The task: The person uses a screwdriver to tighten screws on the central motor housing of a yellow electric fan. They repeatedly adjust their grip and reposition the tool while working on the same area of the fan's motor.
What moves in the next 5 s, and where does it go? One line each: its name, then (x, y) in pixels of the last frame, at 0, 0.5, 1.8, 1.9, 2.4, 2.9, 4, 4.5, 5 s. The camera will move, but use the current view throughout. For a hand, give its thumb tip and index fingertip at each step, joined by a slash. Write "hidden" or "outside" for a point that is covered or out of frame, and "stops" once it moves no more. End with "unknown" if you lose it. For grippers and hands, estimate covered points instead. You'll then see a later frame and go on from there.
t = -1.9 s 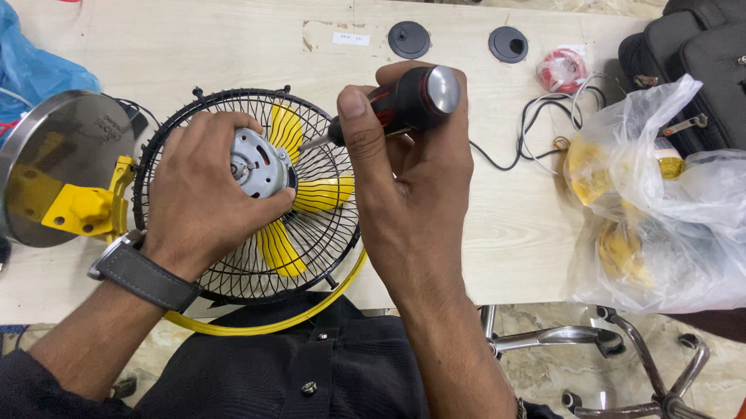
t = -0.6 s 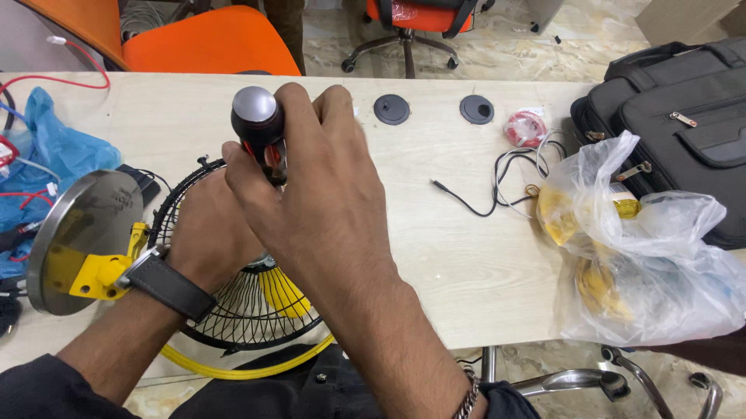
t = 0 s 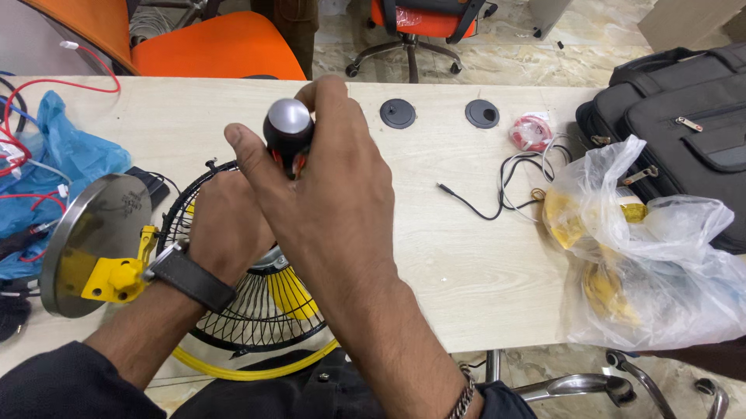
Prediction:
red and black screwdriver: (288, 161) (302, 143) (296, 144) (302, 151) (319, 139) (371, 149) (325, 220) stops
left hand: (294, 198)/(278, 202) (296, 196)/(289, 190) (290, 206)/(287, 196) (297, 194)/(289, 182) (294, 206)/(291, 191) (296, 225)/(267, 204) (296, 219)/(267, 214) (300, 222)/(271, 209) (298, 211)/(280, 207)
right hand: (237, 141)/(295, 124) (259, 127)/(305, 78) (281, 170)/(301, 139) (273, 165)/(302, 137) (293, 155)/(320, 112) (337, 147)/(337, 155) (301, 223)/(293, 226) (298, 230)/(295, 223) (300, 226)/(297, 221)

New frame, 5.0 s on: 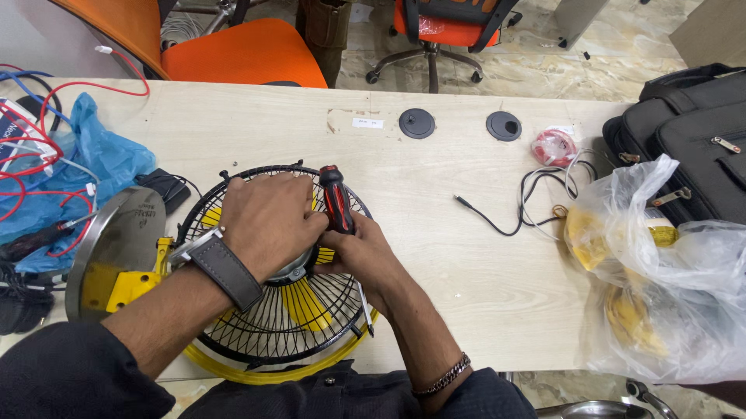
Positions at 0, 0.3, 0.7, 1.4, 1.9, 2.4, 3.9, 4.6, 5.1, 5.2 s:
red and black screwdriver: (345, 234) (343, 233) (345, 234) (342, 238) (343, 233) (341, 234) (342, 236) (356, 228) (342, 220) (342, 219)
left hand: (316, 220)/(299, 216) (322, 220)/(309, 201) (315, 219)/(311, 209) (316, 217)/(310, 206) (314, 218)/(312, 212) (314, 219)/(312, 214) stops
right hand: (318, 235)/(315, 229) (319, 230)/(320, 207) (321, 233)/(322, 204) (320, 234)/(324, 201) (319, 234)/(322, 201) (320, 235)/(323, 197) (325, 236)/(321, 206) (331, 225)/(335, 208) (321, 224)/(325, 202) (322, 223)/(326, 203)

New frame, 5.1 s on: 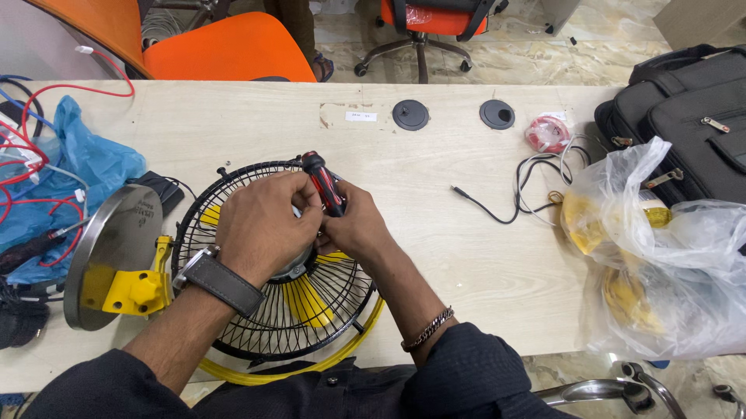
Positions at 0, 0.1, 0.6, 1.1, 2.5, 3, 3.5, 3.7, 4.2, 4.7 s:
red and black screwdriver: (336, 213) (336, 212) (341, 212) (338, 210) (337, 208) (339, 216) (338, 235) (335, 234) (335, 233) (343, 232)
left hand: (314, 211)/(310, 212) (314, 211)/(310, 211) (316, 210)/(312, 211) (314, 214)/(310, 212) (314, 211)/(308, 211) (317, 220)/(300, 215) stops
right hand: (315, 218)/(319, 196) (316, 217)/(320, 197) (317, 218)/(321, 203) (315, 223)/(322, 199) (313, 220)/(318, 198) (312, 219)/(314, 200) (310, 230)/(309, 226) (310, 227)/(309, 221) (307, 228)/(305, 221) (313, 226)/(310, 218)

